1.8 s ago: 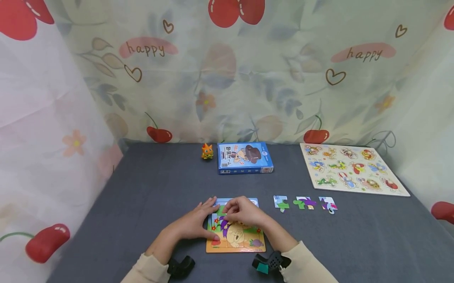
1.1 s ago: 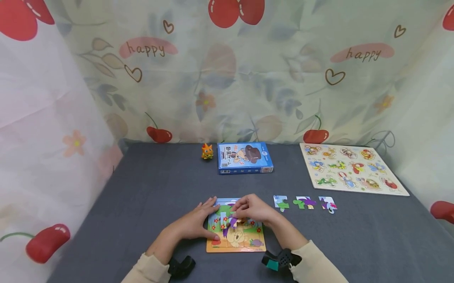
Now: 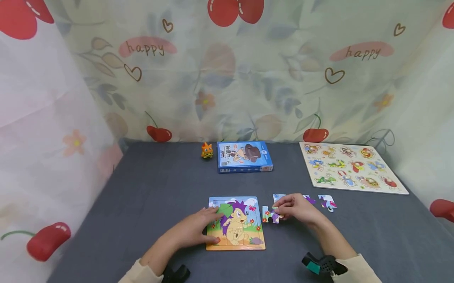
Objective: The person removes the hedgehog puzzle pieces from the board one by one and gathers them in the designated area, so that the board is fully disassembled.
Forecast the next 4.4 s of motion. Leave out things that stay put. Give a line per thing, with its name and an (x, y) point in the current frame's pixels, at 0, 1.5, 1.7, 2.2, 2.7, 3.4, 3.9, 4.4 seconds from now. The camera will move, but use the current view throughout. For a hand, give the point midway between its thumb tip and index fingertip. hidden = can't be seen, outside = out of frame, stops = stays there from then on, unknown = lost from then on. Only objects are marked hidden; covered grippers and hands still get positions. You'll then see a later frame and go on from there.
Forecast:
puzzle piece with red flower and purple spines: (271, 215) (286, 224) stops
left hand: (224, 224) (228, 235) (228, 235) (228, 235) (230, 240) stops
right hand: (272, 206) (286, 217) (286, 219) (286, 222) (276, 215) (237, 209) (231, 210) (232, 212)

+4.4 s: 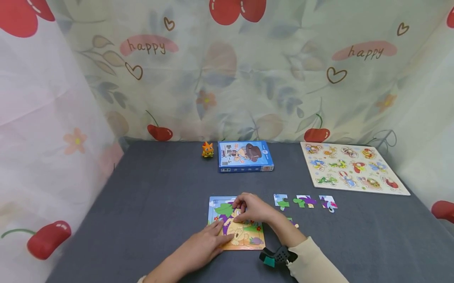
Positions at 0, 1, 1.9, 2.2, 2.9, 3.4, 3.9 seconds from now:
puzzle piece with cream hedgehog body: (236, 222) (236, 222) (236, 223) (236, 222) (235, 221) (239, 220) (256, 218)
right hand: (233, 212) (233, 212) (234, 210) (234, 209) (234, 208) (238, 205) (254, 202)

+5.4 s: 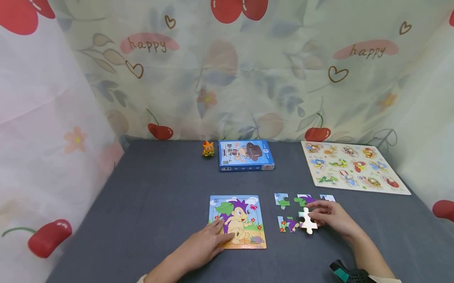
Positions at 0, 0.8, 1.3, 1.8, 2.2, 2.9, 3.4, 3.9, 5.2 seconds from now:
right hand: (303, 207) (308, 212) (309, 216) (308, 216) (310, 217) (310, 217) (311, 216) (309, 213) (246, 211)

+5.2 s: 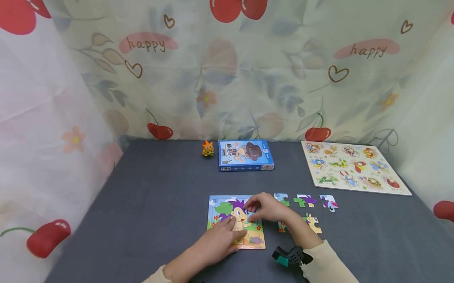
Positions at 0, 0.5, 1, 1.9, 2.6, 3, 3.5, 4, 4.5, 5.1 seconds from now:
puzzle piece with red flower and cream tab: (251, 222) (251, 222) (250, 219) (248, 215) (274, 215) (295, 213) (320, 214) (334, 220) (341, 225) (339, 225)
right hand: (245, 211) (244, 213) (248, 212) (254, 208) (276, 206) (296, 204) (319, 205) (332, 211) (339, 216) (338, 218)

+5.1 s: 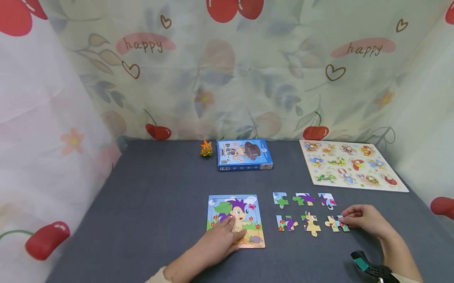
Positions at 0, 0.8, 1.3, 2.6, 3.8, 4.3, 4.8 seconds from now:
left hand: (244, 237) (243, 240) (227, 222) (219, 224) (219, 225) unknown
right hand: (336, 216) (334, 218) (335, 213) (252, 204) (220, 224) stops

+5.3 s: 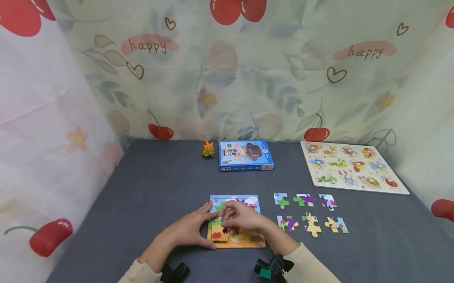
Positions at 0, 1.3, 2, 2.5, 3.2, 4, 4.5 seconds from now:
orange corner puzzle piece with red apple: (219, 233) (265, 234) (287, 246) (292, 250) stops
right hand: (220, 218) (263, 219) (284, 231) (289, 235) (290, 239) stops

